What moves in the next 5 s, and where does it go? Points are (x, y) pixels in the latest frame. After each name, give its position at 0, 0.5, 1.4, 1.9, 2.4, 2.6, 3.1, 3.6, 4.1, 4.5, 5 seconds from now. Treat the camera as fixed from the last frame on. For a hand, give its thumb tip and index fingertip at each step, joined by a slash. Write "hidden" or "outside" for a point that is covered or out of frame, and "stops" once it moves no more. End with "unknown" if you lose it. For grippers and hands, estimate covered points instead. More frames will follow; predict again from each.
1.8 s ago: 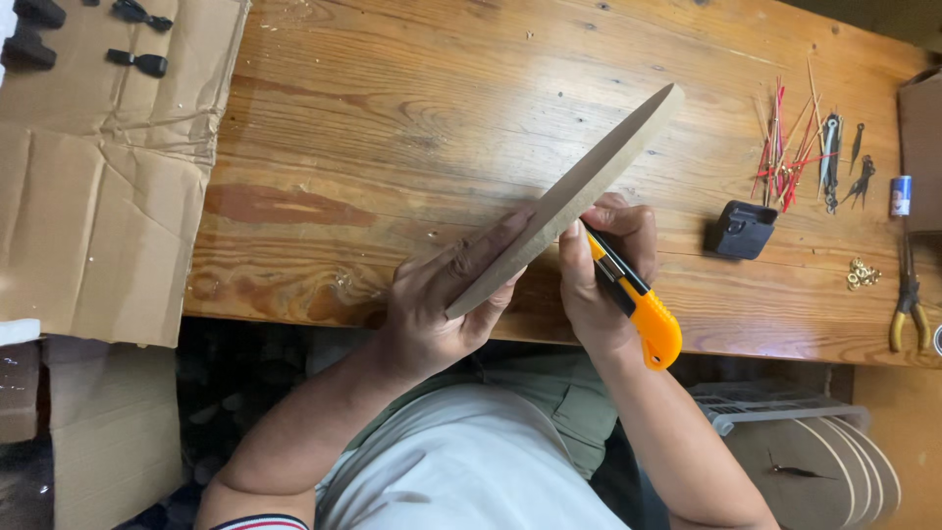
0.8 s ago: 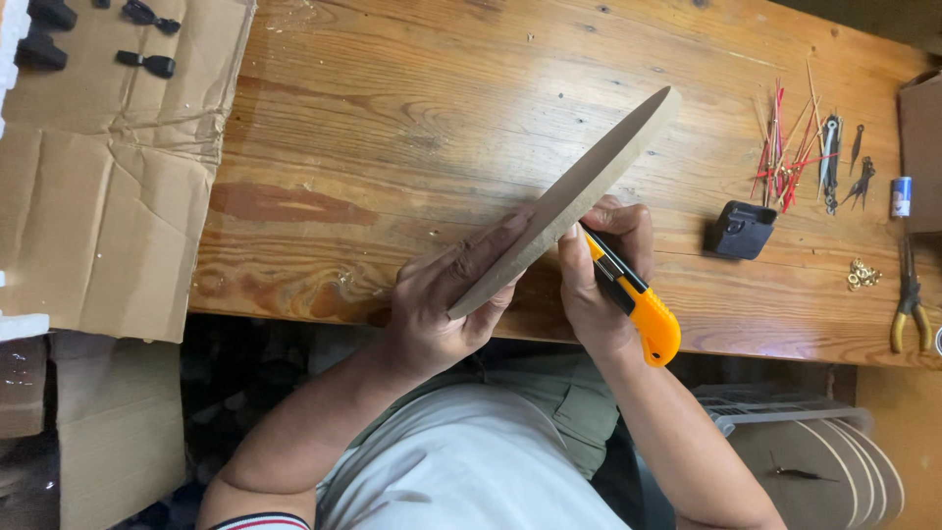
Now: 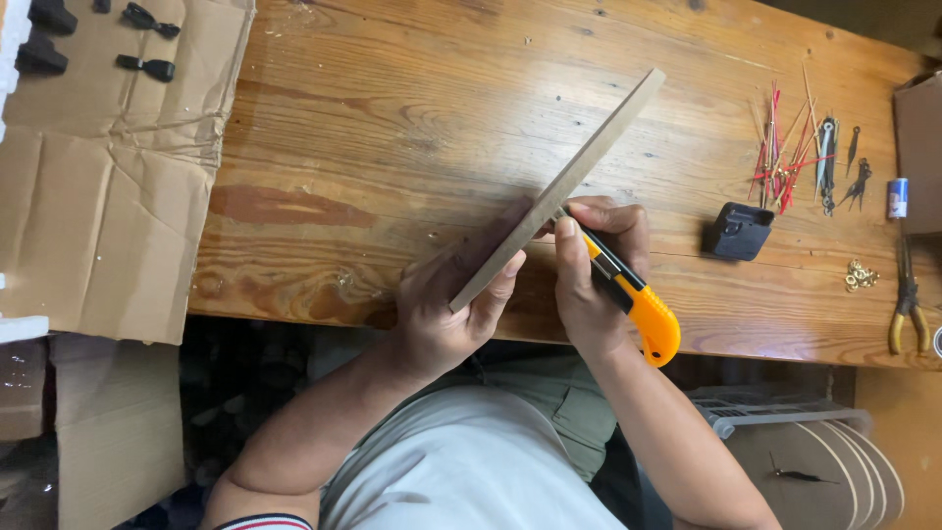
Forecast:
round wooden clock board: (558, 191) (557, 185) (556, 189) (554, 189) (551, 183) (551, 182) (552, 181) (550, 178) (548, 178) stops
left hand: (517, 265)/(523, 225) (510, 261)/(520, 221) (512, 263)/(521, 223) (509, 267)/(513, 228) (507, 258)/(513, 222) (505, 262)/(509, 223) (509, 257)/(513, 220) (507, 259)/(508, 219) (503, 256)/(506, 224) stops
right hand: (571, 226)/(582, 225) (556, 233)/(569, 235) (562, 235)/(569, 233) (550, 242)/(560, 238) stops

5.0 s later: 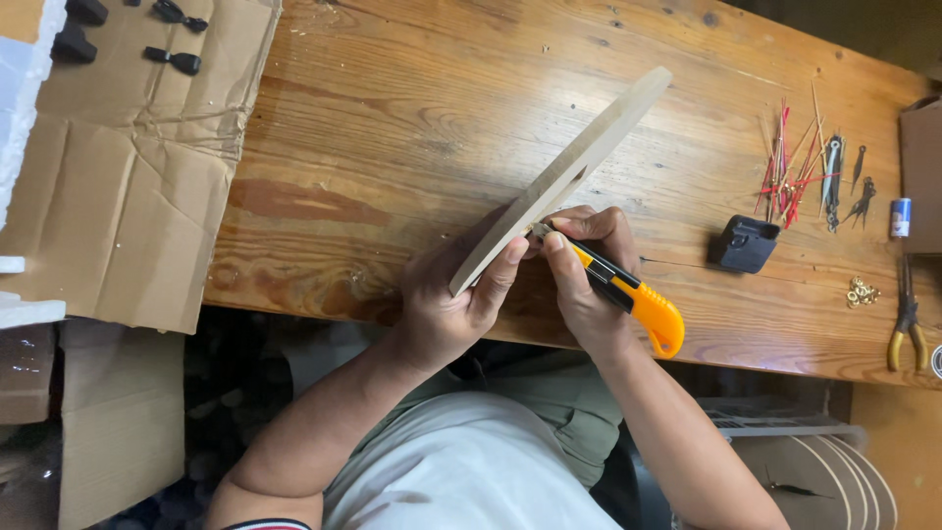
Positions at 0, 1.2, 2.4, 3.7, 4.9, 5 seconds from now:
round wooden clock board: (559, 180) (600, 185) (615, 191) (624, 191) stops
orange and black utility knife: (623, 289) (616, 302) (639, 300) (682, 266) (693, 264) (694, 264)
left hand: (517, 256)/(515, 226) (558, 250)/(569, 204) (566, 255)/(584, 213) (577, 250)/(600, 208) (578, 260)/(585, 211) (576, 261)/(584, 211)
right hand: (559, 242)/(566, 238) (552, 264)/(562, 234) (571, 249)/(578, 240) (620, 211)/(640, 200) (623, 214)/(638, 220) (622, 215)/(637, 219)

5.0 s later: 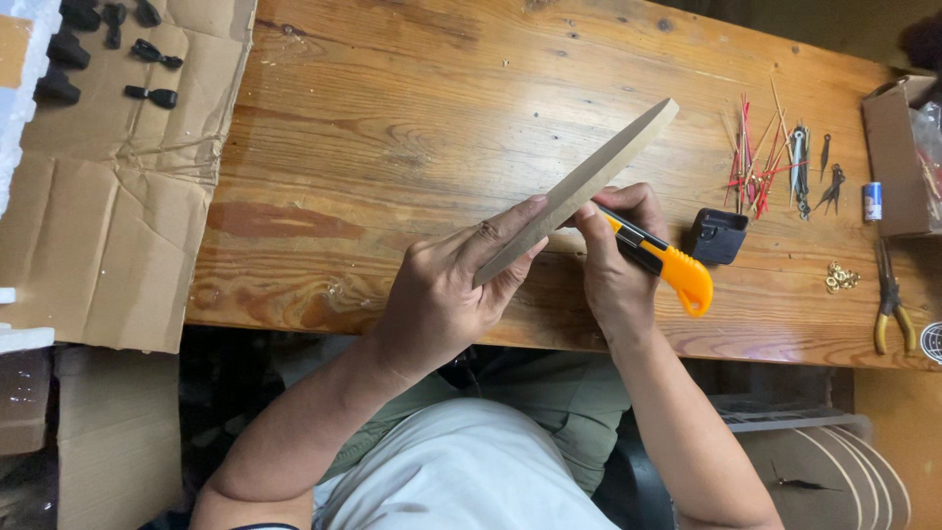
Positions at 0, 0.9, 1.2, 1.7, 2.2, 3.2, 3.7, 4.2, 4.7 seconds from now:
round wooden clock board: (575, 191) (571, 187) (572, 189) (564, 189) (563, 185) (575, 166) (565, 145) (571, 142) (573, 143)
orange and black utility knife: (658, 256) (644, 264) (643, 261) (640, 264) (617, 281) (629, 273) (620, 265) (609, 258) (603, 267)
left hand: (536, 259)/(536, 210) (535, 256)/(533, 207) (537, 256)/(535, 206) (530, 254)/(530, 207) (524, 255)/(525, 205) (536, 230)/(525, 176) (526, 185)/(531, 142) (532, 181)/(537, 137) (533, 194)/(541, 141)
right hand: (586, 213)/(601, 217) (576, 221)/(592, 223) (578, 217)/(591, 222) (575, 215)/(588, 221) (542, 244)/(561, 246) (561, 235)/(573, 235) (555, 236)/(576, 222) (546, 216)/(561, 212) (539, 221)/(558, 218)

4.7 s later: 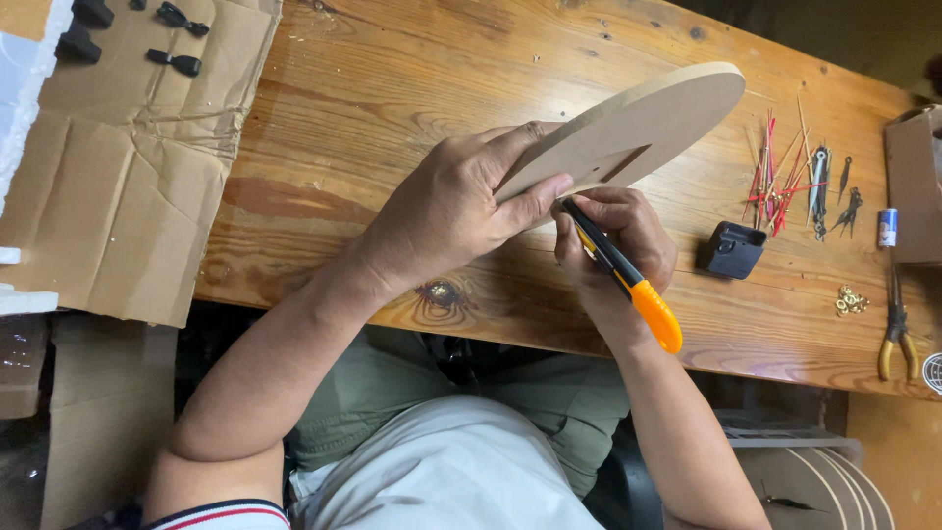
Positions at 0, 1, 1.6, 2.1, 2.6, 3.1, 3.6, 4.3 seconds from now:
orange and black utility knife: (626, 274) (636, 270) (645, 270) (650, 265) (630, 279) (622, 285) (635, 284) (635, 282)
right hand: (564, 222)/(583, 221) (574, 217)/(593, 218) (575, 220)/(592, 219) (585, 211)/(602, 208) (563, 227)/(579, 224) (560, 229)/(574, 219) (575, 225)/(590, 220) (578, 224)/(592, 218)

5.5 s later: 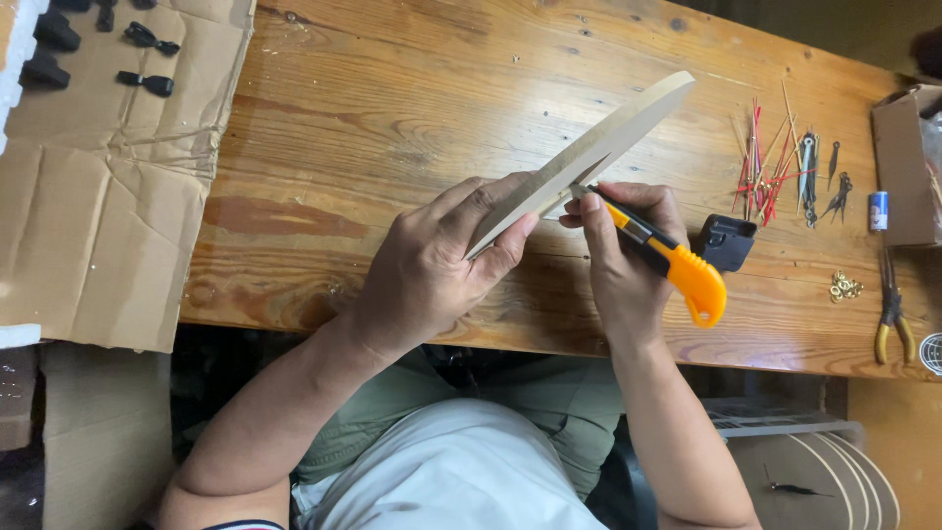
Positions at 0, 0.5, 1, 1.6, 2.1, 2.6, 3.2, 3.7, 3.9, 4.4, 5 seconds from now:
orange and black utility knife: (662, 252) (655, 256) (658, 253) (646, 265) (640, 272) (645, 263) (641, 259) (634, 266) (629, 266) (629, 270) (626, 284)
left hand: (532, 227)/(533, 188) (526, 230)/(524, 191) (528, 229)/(526, 191) (536, 251)/(538, 206) (536, 253)/(539, 208) (532, 253)/(533, 210) (527, 253)/(524, 207) (522, 258)/(521, 213) (518, 254)/(519, 217) (519, 256)/(512, 223) (529, 269)/(519, 226)
right hand: (592, 205)/(608, 208) (586, 208)/(598, 210) (587, 207)/(598, 210) (583, 211)/(594, 213) (573, 219)/(588, 223) (581, 215)/(590, 217) (577, 211)/(588, 217) (577, 213)/(588, 218) (570, 214)/(581, 217) (571, 218)/(584, 219) (565, 230)/(577, 236)

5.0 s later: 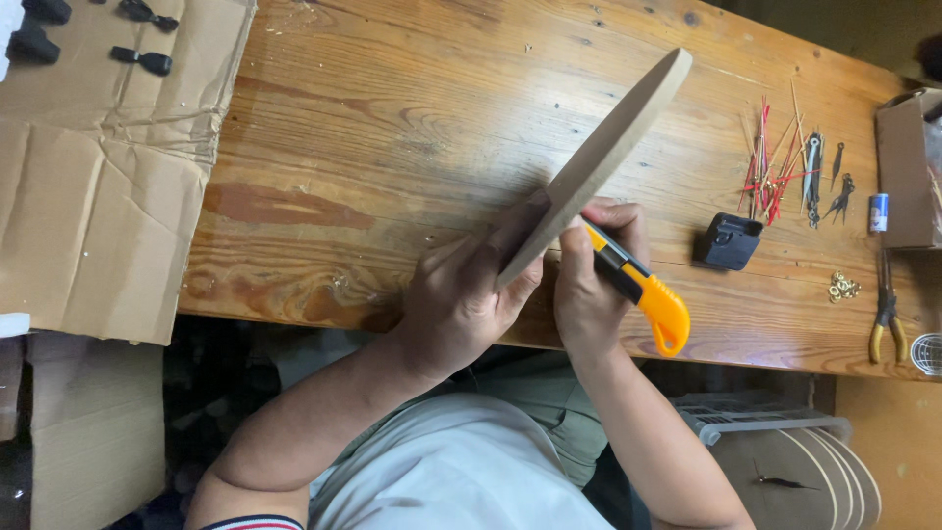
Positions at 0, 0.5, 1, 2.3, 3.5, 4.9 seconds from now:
right hand: (577, 226)/(588, 231) (586, 209)/(598, 214) (584, 215)/(597, 220) (574, 224)/(590, 231) (584, 212)/(598, 217) (571, 221)/(587, 227)

